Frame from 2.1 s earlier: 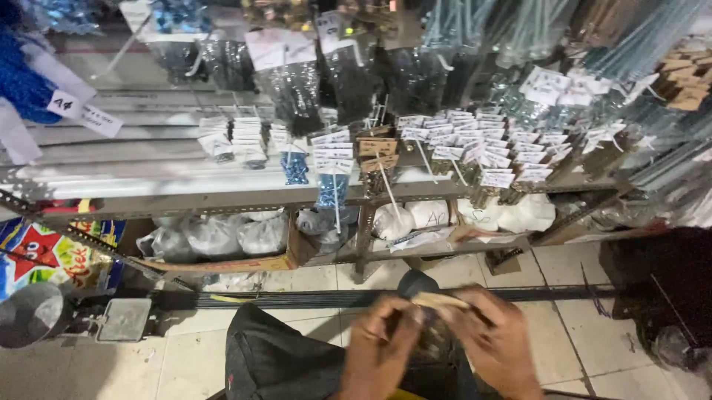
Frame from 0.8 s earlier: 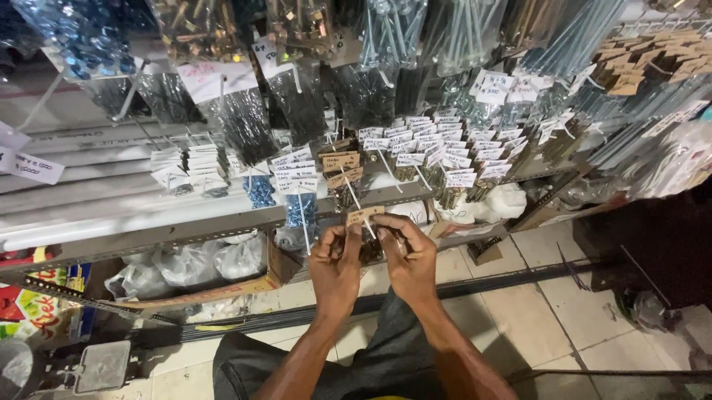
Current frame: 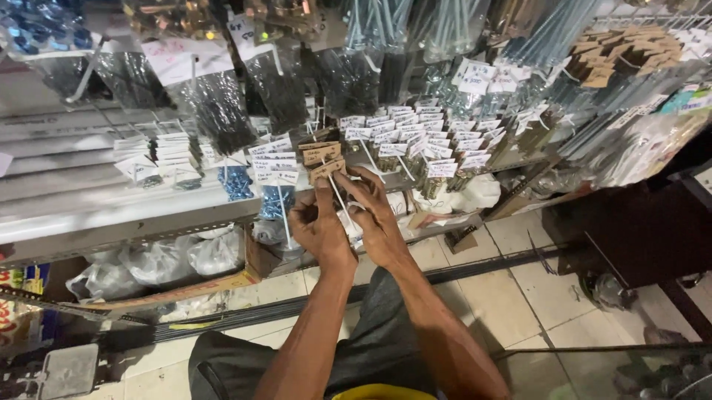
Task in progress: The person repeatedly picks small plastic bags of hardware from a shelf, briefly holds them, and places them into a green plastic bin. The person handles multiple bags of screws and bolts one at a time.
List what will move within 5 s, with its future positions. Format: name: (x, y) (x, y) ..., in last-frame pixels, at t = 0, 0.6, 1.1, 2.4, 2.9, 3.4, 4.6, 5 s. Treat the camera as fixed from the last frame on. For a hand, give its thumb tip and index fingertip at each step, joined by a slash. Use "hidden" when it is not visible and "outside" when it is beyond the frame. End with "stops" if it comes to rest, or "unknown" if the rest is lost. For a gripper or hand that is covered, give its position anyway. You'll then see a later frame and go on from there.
bag of brass screws with brown card header: (329, 181) (335, 198) stops
bag of brass screws with brown card header: hidden hidden hidden (522, 387) (347, 325) (341, 309) (355, 282) (364, 267)
left hand: (321, 181)/(314, 199) (368, 249)/(376, 253) outside (489, 383)/(487, 336) (331, 312)/(356, 283) (318, 295)/(362, 305) (346, 276)/(344, 289) (353, 264)/(355, 270)
right hand: (353, 201)/(342, 170) (432, 275)/(413, 254) outside (521, 373)/(504, 371) (386, 310)/(376, 295) (369, 291)/(370, 269) (379, 272)/(382, 290) (374, 260)/(377, 273)

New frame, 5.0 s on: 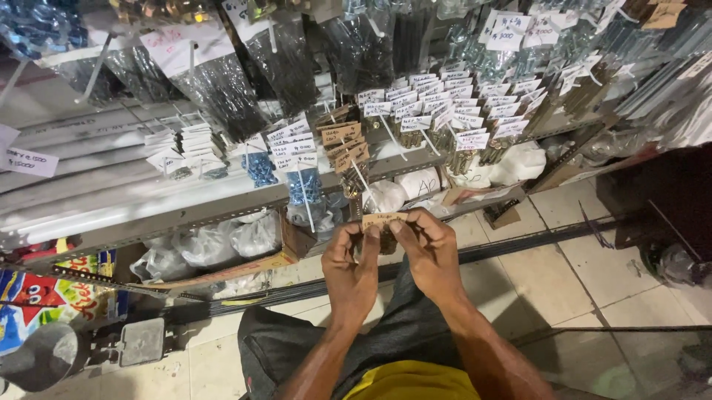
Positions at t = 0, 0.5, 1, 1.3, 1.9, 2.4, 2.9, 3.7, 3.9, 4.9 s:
bag of brass screws with brown card header: (385, 232) (375, 214) (351, 181) (342, 168) (348, 179) (351, 195) stops
left hand: (373, 229)/(375, 235) (362, 209)/(365, 213) (360, 221)/(338, 192) (349, 208)/(350, 173) (355, 234)/(360, 209) (360, 255)/(371, 234) (540, 319)/(569, 313) outside outside outside
right hand: (394, 224)/(398, 237) (388, 205)/(380, 207) (358, 165)/(361, 169) (354, 157)/(360, 162) (363, 168)/(365, 171) (388, 202)/(390, 193) outside outside outside outside

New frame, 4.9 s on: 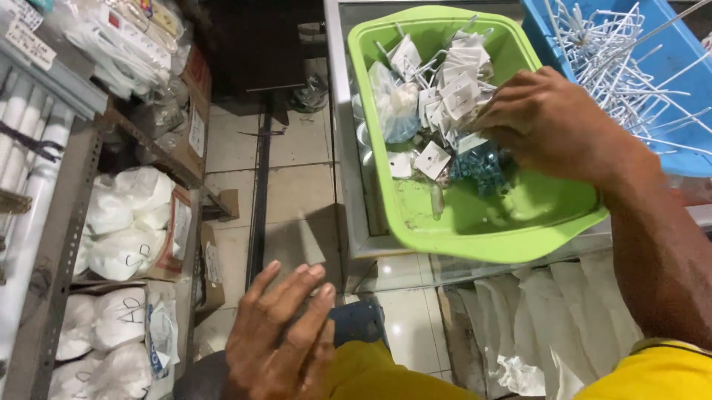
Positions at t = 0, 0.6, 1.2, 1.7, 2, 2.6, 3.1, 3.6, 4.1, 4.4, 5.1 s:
bag of blue screws with white label: (481, 159) hidden hidden outside outside outside outside hidden hidden hidden hidden
bag of blue screws with brown card header: (463, 166) hidden hidden outside outside outside outside outside outside outside outside
left hand: (329, 318)/(330, 288) outside/(291, 345) outside outside outside outside outside outside outside outside outside

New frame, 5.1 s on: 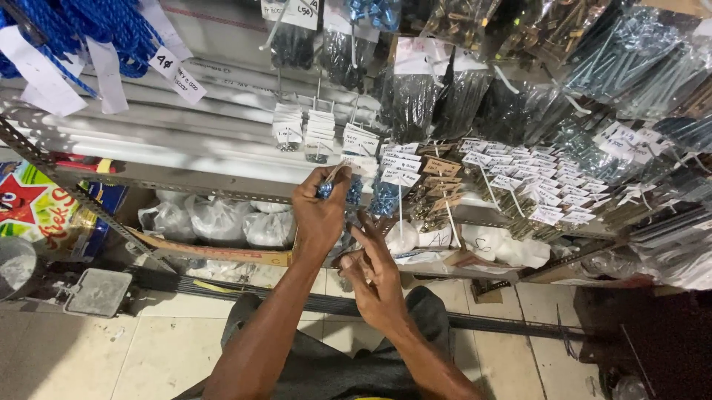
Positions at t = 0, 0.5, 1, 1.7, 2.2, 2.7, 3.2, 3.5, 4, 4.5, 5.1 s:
bag of blue screws with white label: (356, 180) (356, 166) (369, 170) (369, 170) (369, 170) (369, 170) hidden hidden hidden hidden hidden
bag of blue screws with brown card header: (326, 187) (332, 172) (340, 262) (364, 272) (356, 214) (356, 181) (360, 173) (360, 181) (365, 185) (357, 178) (356, 181)
left hand: (346, 173)/(350, 182) (347, 166)/(345, 161) (325, 249)/(331, 230) (357, 270)/(357, 280) (348, 199)/(355, 211) (350, 169)/(358, 173) (351, 161)/(348, 177) (348, 172)/(344, 179) (355, 199)/(341, 194) (370, 168)/(364, 167) (364, 196)/(360, 182)
right hand: (344, 260)/(350, 224) (348, 273)/(346, 254) (378, 299)/(372, 279) (374, 263)/(370, 270) (349, 254)/(361, 212) (350, 229)/(362, 185) (377, 300)/(357, 278) (421, 325)/(396, 313) (403, 328)/(387, 320) (395, 327)/(381, 319) (390, 318)/(373, 308)

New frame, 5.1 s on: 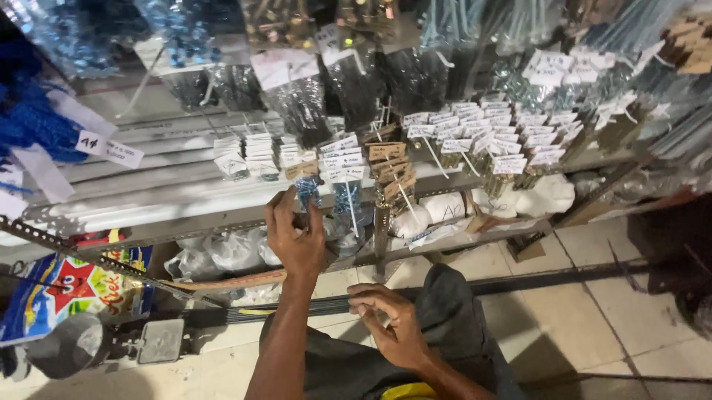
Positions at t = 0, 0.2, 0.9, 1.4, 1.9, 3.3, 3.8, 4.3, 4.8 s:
left hand: (308, 198)/(296, 188) (310, 216)/(299, 207) (328, 281)/(335, 278) (347, 310)/(356, 313) (370, 305)/(376, 305) outside outside outside (369, 318)/(377, 313)
right hand: (361, 306)/(347, 301) (363, 307)/(350, 301) (382, 304)/(370, 300) (436, 321)/(424, 315) (510, 329)/(493, 320) outside outside unknown

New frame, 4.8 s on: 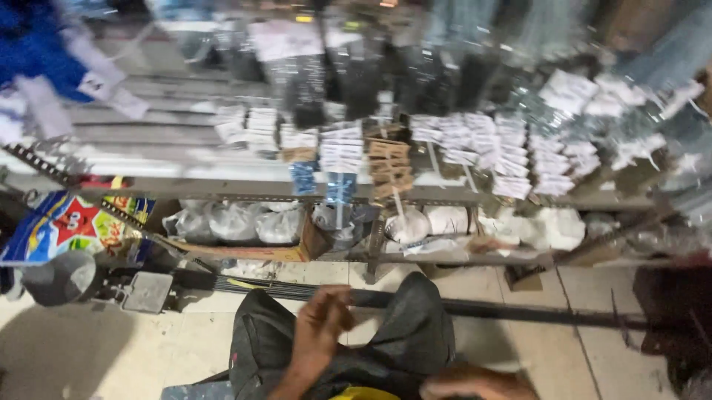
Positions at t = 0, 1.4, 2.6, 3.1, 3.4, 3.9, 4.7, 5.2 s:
bag of brass screws with brown card header: hidden (381, 192) (377, 208) (389, 237) (392, 254) (480, 306) hidden outside
bag of brass screws with brown card header: (393, 194) (373, 241) (350, 268) (328, 257) (330, 253) (437, 277) hidden outside
left hand: (346, 300)/(354, 298) (378, 248)/(377, 253) (353, 272)/(358, 268) (333, 277)/(326, 268) (334, 282)/(326, 273) (423, 292)/(432, 263) outside outside
right hand: outside/(416, 377) (402, 237)/(406, 234) (380, 222)/(389, 217) (396, 250)/(408, 252) (400, 268)/(410, 268) (491, 327)/(499, 296) unknown

